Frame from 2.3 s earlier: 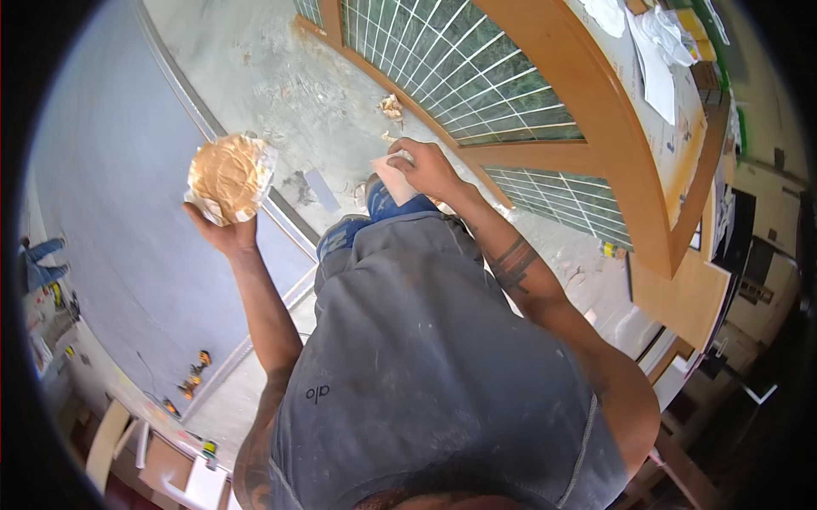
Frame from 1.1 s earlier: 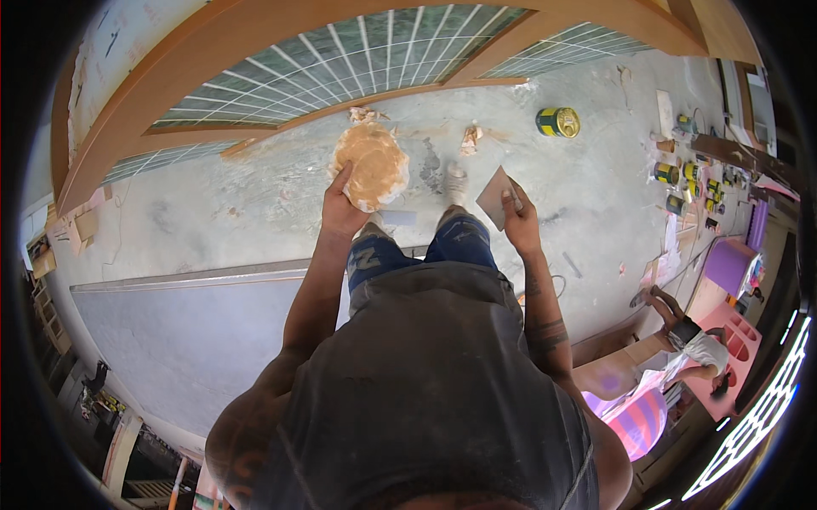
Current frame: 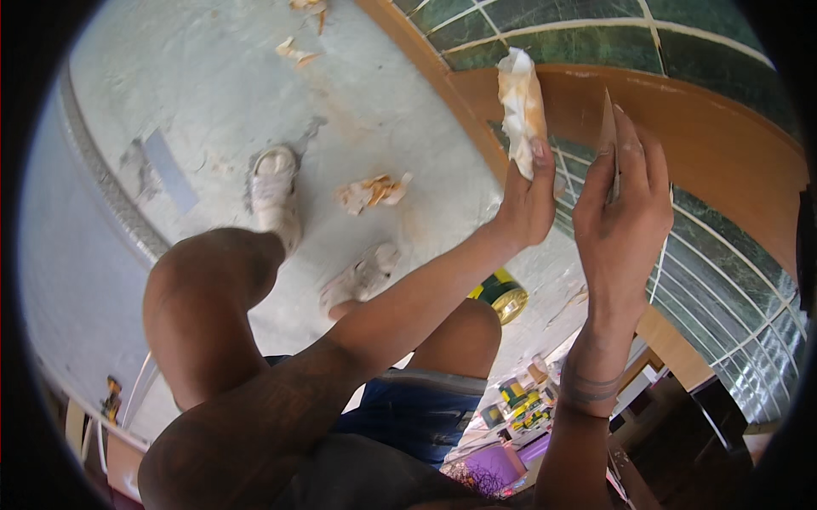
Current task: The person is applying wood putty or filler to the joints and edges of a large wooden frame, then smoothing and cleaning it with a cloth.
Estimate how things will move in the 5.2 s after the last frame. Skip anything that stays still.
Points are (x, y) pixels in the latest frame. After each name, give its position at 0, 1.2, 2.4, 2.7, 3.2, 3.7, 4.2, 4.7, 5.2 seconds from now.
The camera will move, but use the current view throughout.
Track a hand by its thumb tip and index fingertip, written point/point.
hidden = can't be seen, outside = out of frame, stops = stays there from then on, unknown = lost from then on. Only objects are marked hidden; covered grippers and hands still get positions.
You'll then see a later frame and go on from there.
stained white cloth: (521, 108) (524, 88) (547, 97) (634, 108) (534, 88) (583, 101) (676, 126) (597, 107) (587, 100)
brown square of sandpaper: (609, 140) (575, 120) (639, 210) (620, 290) (580, 284) (575, 284) (570, 278) (566, 278) (568, 285)
left hand: (542, 138)/(549, 122) (539, 126)/(551, 101) (595, 158)/(568, 80) (644, 185)/(675, 129) (590, 141)/(568, 78) (637, 163)/(604, 83) (684, 201)/(718, 142) (639, 163)/(619, 90) (635, 163)/(628, 95)
right hand: (612, 152)/(613, 110) (590, 138)/(596, 97) (656, 215)/(670, 183) (637, 297)/(652, 280) (597, 286)/(610, 267) (592, 286)/(605, 269) (589, 283)/(601, 265) (582, 278)/(595, 260) (587, 287)/(600, 269)

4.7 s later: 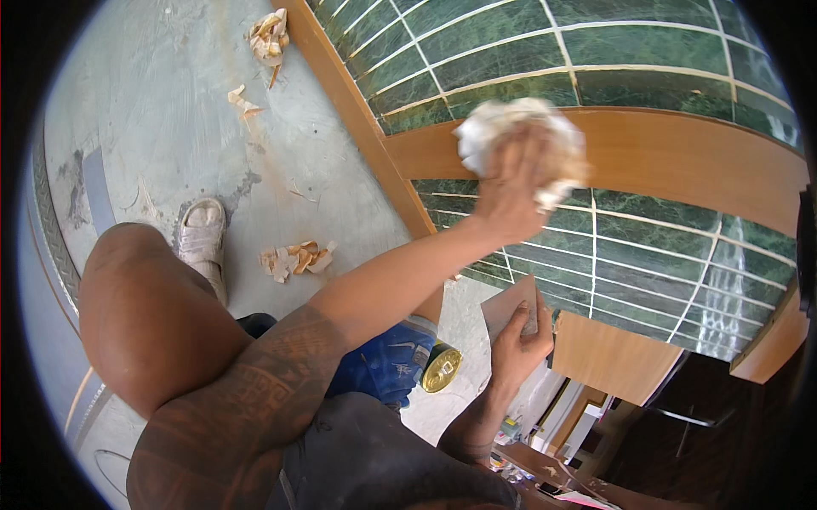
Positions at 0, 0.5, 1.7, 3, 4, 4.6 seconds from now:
stained white cloth: (522, 150) (513, 146) (572, 142) (474, 155) (495, 147) (769, 160)
brown square of sandpaper: (509, 310) (515, 314) (504, 307) (511, 302) (526, 301) (537, 313)
left hand: (560, 191)/(540, 133) (557, 192)/(547, 137) (593, 189)/(606, 130) (524, 166)/(473, 128) (521, 190)/(511, 136) (754, 221)/(794, 196)
right hand: (526, 305)/(533, 288) (534, 309)/(541, 292) (520, 301)/(528, 284) (526, 289)/(534, 276) (538, 306)/(549, 288) (551, 318)/(558, 301)

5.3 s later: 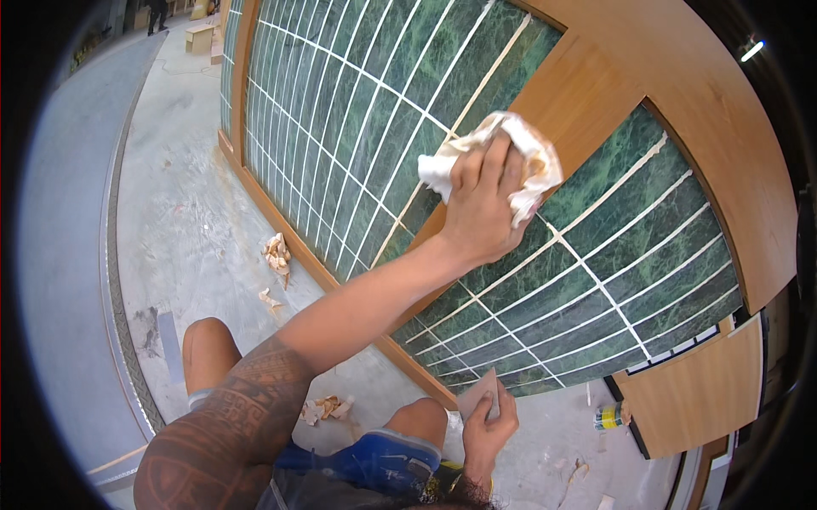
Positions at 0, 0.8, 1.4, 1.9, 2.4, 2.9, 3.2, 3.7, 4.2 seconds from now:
stained white cloth: (495, 163) (509, 128) (416, 231) (327, 334) (324, 319) (313, 314) (313, 316) (312, 314) hidden
brown square of sandpaper: (477, 398) (460, 406) (564, 190) (538, 140) (532, 130) (535, 129) (542, 119) stops
left hand: (529, 194)/(520, 142) (533, 184)/(534, 125) (436, 267)/(451, 230) (328, 310)/(342, 329) (324, 296)/(341, 316) (313, 290)/(332, 312) stops
right hand: (491, 396)/(497, 381) (477, 407)/(486, 391) (547, 232)/(571, 173) (521, 185)/(533, 126) (517, 188)/(530, 119) (520, 189)/(534, 118) (525, 183)/(537, 110) stops

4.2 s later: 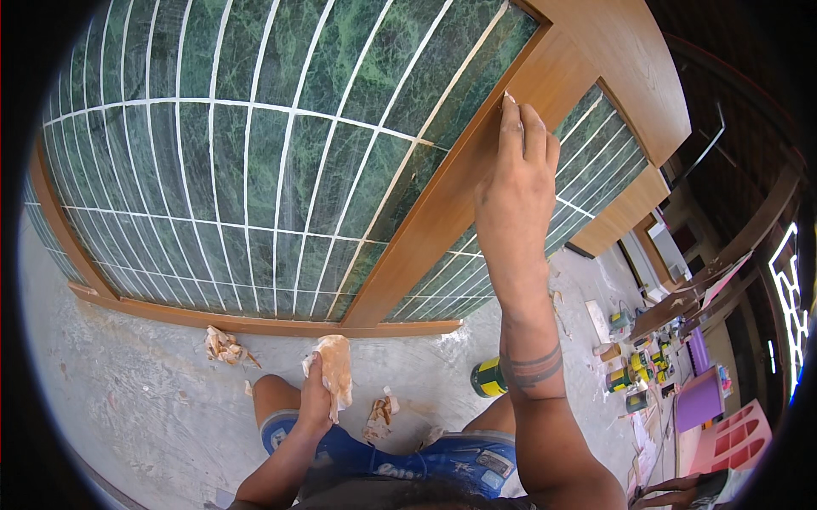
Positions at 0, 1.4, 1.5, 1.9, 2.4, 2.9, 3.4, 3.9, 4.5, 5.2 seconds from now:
stained white cloth: hidden (329, 374) (329, 374) (328, 374) (327, 374) (323, 373) (413, 262) (487, 183) (499, 113) (481, 131)
brown square of sandpaper: (511, 105) (510, 106) (508, 106) (512, 103) (509, 108) (515, 98) (536, 264) (526, 298) (523, 313) (496, 327)
right hand: (508, 167)/(516, 103) (504, 169)/(518, 104) (502, 172)/(514, 106) (509, 166)/(514, 101) (504, 174)/(516, 108) (506, 161)/(520, 97) (537, 273)/(541, 233) (529, 302)/(530, 273) (525, 317)/(526, 290) (500, 330)/(493, 306)

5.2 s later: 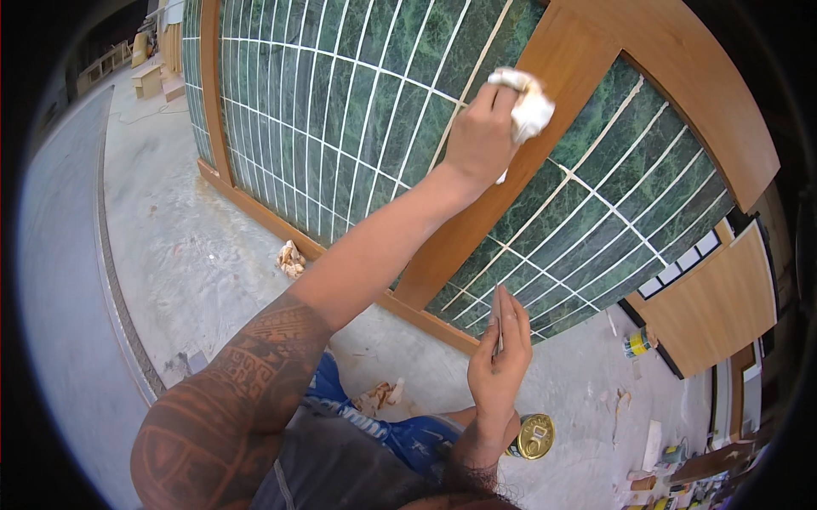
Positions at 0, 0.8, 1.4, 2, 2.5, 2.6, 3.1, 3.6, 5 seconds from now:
stained white cloth: (521, 108) (484, 184) (461, 228) (456, 210) (439, 232) (441, 228) (458, 218) (406, 306) (403, 322)
brown square of sandpaper: (497, 316) (481, 327) (456, 346) (445, 349) (440, 352) (437, 354) (433, 351) (431, 364) (339, 326)
left hand: (515, 123)/(520, 92) (548, 52)/(555, 31) (463, 240)/(460, 220) (458, 227)/(448, 205) (447, 243)/(434, 227) (451, 242)/(438, 225) (463, 234)/(456, 213) (409, 316)/(401, 300) (388, 307)/(386, 304)
right hand: (501, 324)/(502, 290) (484, 332)/(485, 300) (471, 357)/(473, 328) (463, 359)/(464, 333) (461, 360)/(461, 332) (461, 363)/(461, 334) (462, 358)/(462, 332) (456, 368)/(457, 344) (415, 321)/(414, 317)

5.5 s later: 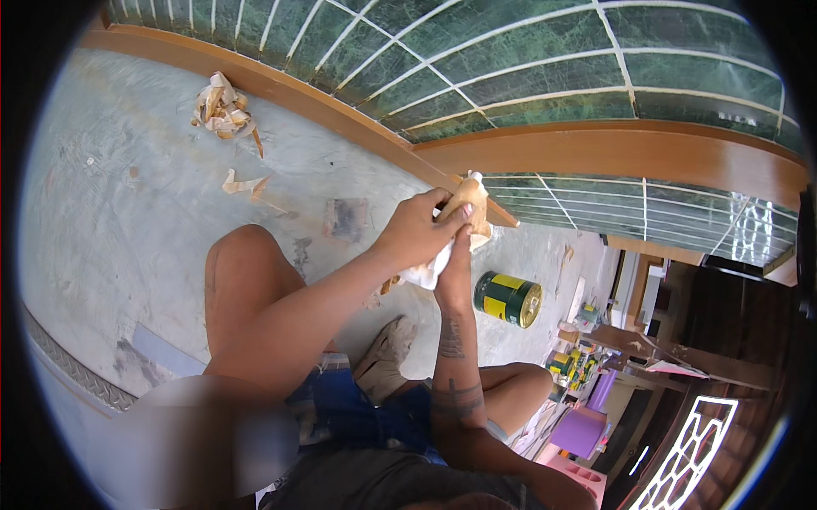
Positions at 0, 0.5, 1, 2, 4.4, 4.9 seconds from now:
stained white cloth: (456, 223) (570, 183) (542, 149) (521, 149) (688, 166) (601, 136)
left hand: (471, 210)/(456, 220) (440, 167)/(445, 181) (423, 167)/(424, 183) (426, 173)/(422, 194) (419, 170)/(413, 190) (417, 173)/(412, 192)
right hand: (465, 221)/(443, 208) (575, 184)/(586, 176) (550, 136)/(565, 140) (525, 144)/(548, 137) (673, 150)/(698, 163) (579, 127)/(610, 130)

